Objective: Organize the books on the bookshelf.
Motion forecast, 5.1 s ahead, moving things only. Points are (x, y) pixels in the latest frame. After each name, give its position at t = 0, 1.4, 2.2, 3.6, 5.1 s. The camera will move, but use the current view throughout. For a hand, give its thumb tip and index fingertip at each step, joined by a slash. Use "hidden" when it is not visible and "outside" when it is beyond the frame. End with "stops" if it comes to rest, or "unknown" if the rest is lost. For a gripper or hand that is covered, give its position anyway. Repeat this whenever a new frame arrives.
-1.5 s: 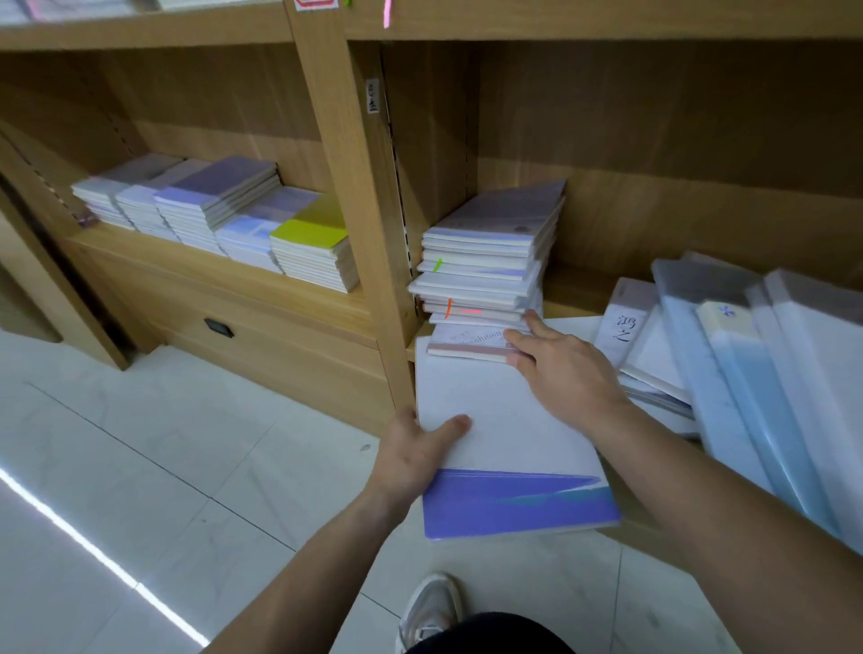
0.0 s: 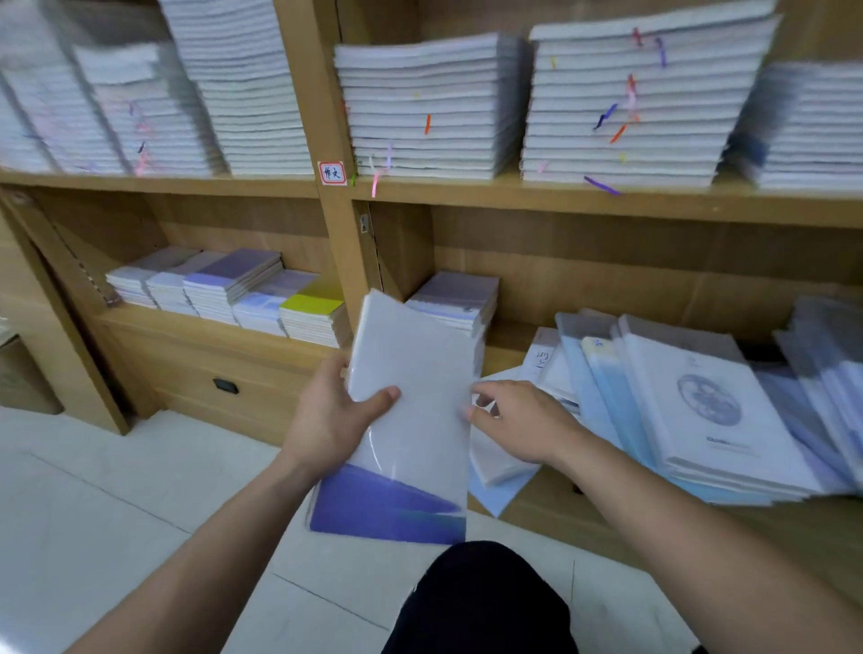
white notebook with purple band: (402, 421) (658, 370) (704, 328) (679, 391) (712, 387)
left hand: (395, 388)/(363, 369) (623, 355)/(636, 346) (695, 375)/(698, 300) (653, 402)/(620, 351) (664, 435)/(660, 368)
right hand: (466, 405)/(465, 393) (610, 421)/(633, 365) (742, 357)/(744, 308) (724, 418)/(751, 383) (752, 425)/(760, 399)

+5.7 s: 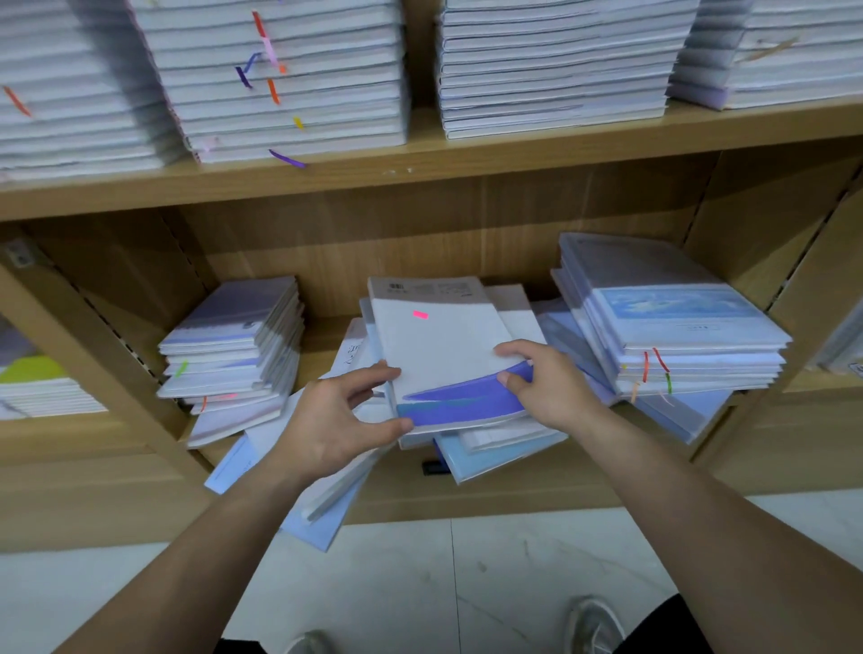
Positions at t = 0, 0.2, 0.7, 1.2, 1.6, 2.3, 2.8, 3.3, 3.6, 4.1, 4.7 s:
white notebook with purple band: (449, 353) (443, 354) (439, 354) (435, 330) (421, 298) (375, 343) (483, 356) (486, 355) (499, 349) (513, 352) (513, 352)
left hand: (411, 421)/(400, 368) (399, 429)/(394, 372) (401, 422)/(402, 364) (392, 373)/(396, 326) (337, 305)/(332, 282) (308, 354)/(289, 295) (421, 340)/(423, 344) (462, 362)/(448, 329) (467, 369)/(448, 334) (375, 417)/(374, 398) (256, 502)/(237, 470)
right hand: (503, 374)/(497, 349) (497, 373)/(494, 348) (499, 368)/(491, 343) (491, 344)/(488, 330) (459, 309)/(471, 277) (431, 272)/(431, 286) (517, 351)/(543, 296) (516, 378)/(519, 337) (498, 399)/(512, 345) (462, 372)/(475, 336) (310, 451)/(312, 428)

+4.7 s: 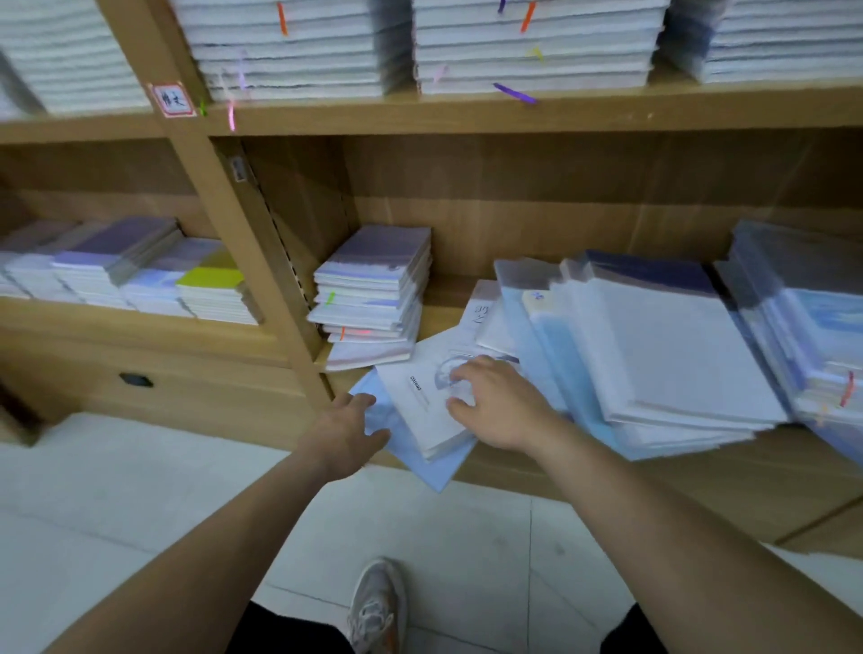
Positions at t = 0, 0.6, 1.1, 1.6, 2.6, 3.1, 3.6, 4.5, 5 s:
small light blue notebook: (402, 434) (391, 426) (284, 468) (371, 396) (373, 252) stops
white notebook with moon picture: (438, 384) (438, 384) (438, 384) (438, 384) (438, 384) (438, 384) (440, 390) (444, 410) (474, 445)
left hand: (386, 431)/(368, 400) (364, 402)/(348, 409) (280, 408)/(281, 416) (315, 331)/(314, 331) (358, 352)/(352, 340) (397, 407)/(376, 399) (418, 412)/(413, 408) (412, 405)/(383, 390) (447, 452)/(429, 442)
right hand: (449, 396)/(447, 376) (416, 425)/(430, 363) (412, 418)/(422, 368) (414, 394)/(411, 380) (371, 272)/(391, 256) (446, 405)/(449, 394) (450, 419)/(453, 385) (451, 434)/(449, 395) (449, 430)/(455, 383)

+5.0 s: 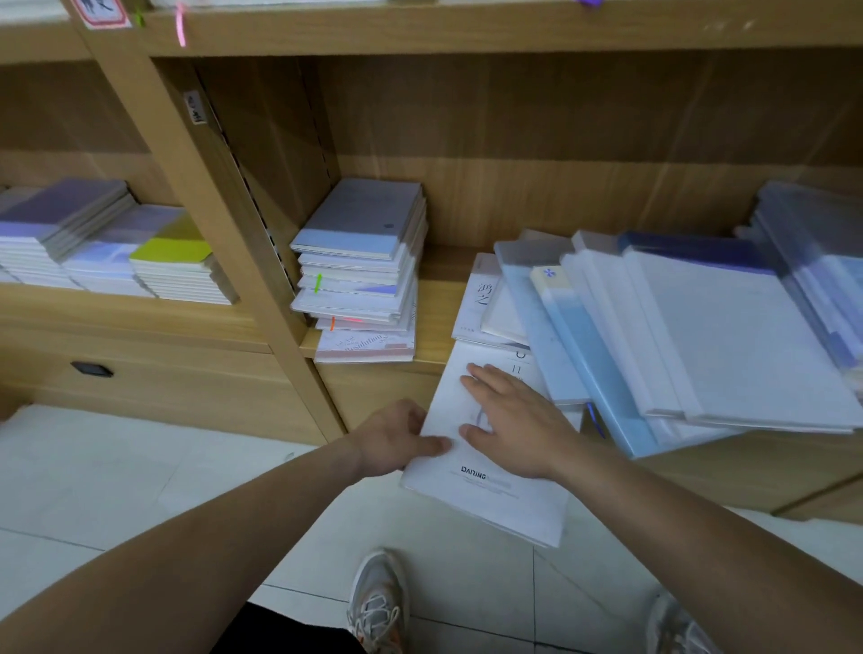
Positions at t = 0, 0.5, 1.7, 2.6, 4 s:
white notebook with moon picture: (492, 438) (451, 466) (587, 290) outside outside
left hand: (461, 446)/(437, 434) (417, 433)/(411, 435) (506, 309)/(484, 289) outside (595, 365)/(582, 325)
right hand: (460, 420)/(463, 367) (453, 419)/(445, 368) (603, 355)/(648, 289) outside (734, 370)/(730, 331)

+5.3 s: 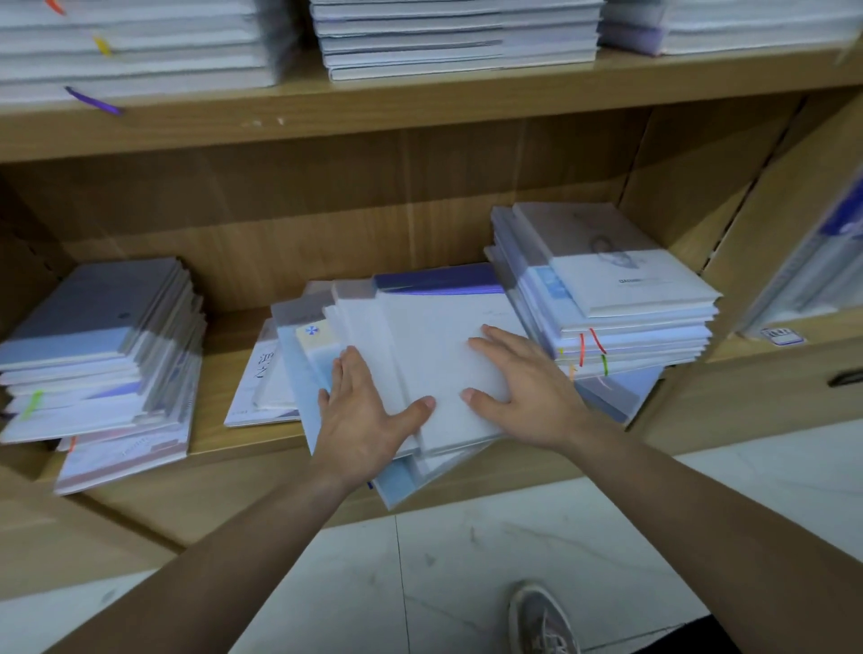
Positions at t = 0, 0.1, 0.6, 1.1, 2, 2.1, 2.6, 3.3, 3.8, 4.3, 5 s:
white notebook with purple band: (449, 355) (452, 356) (435, 359) (411, 358) (340, 363) (341, 361) (334, 357) (255, 382) (258, 377) (287, 357) (313, 344)
stack of white notebooks: (378, 364) (378, 359) (373, 383) (416, 460) (350, 460) (351, 459) (346, 457) (267, 491) (269, 487) (296, 462) (321, 440)
sky blue notebook with dotted cream band: (324, 364) (324, 364) (324, 364) (324, 364) (324, 364) (324, 364) (324, 364) (393, 410) (387, 412) (405, 404) (444, 366)
left hand: (431, 394)/(361, 346) (429, 394)/(363, 349) (411, 398)/(375, 359) (402, 383)/(369, 346) (314, 392)/(284, 351) (320, 393)/(293, 353) (303, 374)/(278, 337) (216, 407)/(196, 353) (218, 401)/(196, 351) (247, 384)/(237, 349) (275, 368)/(265, 335)
right hand: (465, 386)/(472, 337) (474, 386)/(495, 337) (458, 397)/(466, 345) (440, 393)/(467, 331) (395, 380)/(398, 326) (394, 374)/(401, 320) (376, 378)/(391, 321) (419, 390)/(437, 354) (414, 404)/(430, 395) (437, 394)/(456, 395) (493, 333)/(487, 333)

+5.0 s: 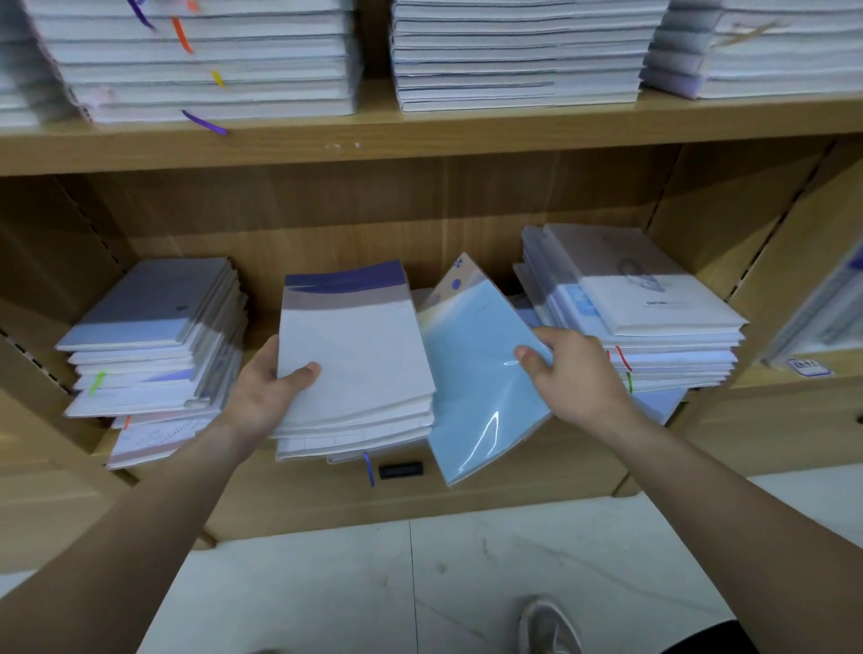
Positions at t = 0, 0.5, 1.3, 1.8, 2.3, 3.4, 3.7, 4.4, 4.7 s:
white notebook with purple band: (353, 344) (346, 350) (383, 432) (378, 442) (313, 458) (312, 447) (327, 429) (368, 414) (371, 409)
stack of white notebooks: (355, 434) (351, 441) (379, 455) (376, 465) (311, 483) (309, 472) (325, 458) (363, 438) (363, 438)
sky blue notebook with dotted cream band: (479, 371) (476, 359) (384, 349) (371, 356) (298, 368) (290, 365) (304, 355) (357, 340) (362, 339)
pale blue notebook with stamp picture and ribbon: (364, 320) (364, 320) (364, 320) (364, 320) (364, 320) (388, 369) (400, 342) (502, 341) (576, 287)
left hand: (318, 364)/(310, 333) (312, 368)/(304, 339) (345, 358)/(338, 352) (336, 375)/(335, 355) (270, 389)/(262, 348) (254, 386)/(239, 342) (268, 379)/(254, 345) (322, 359)/(309, 325) (328, 359)/(313, 341)
right hand: (523, 344)/(517, 344) (530, 333)/(521, 328) (447, 361)/(456, 369) (417, 384)/(435, 355) (345, 400)/(374, 352) (437, 379)/(446, 376) (461, 341)/(456, 322) (573, 317)/(562, 312) (678, 288)/(655, 284)

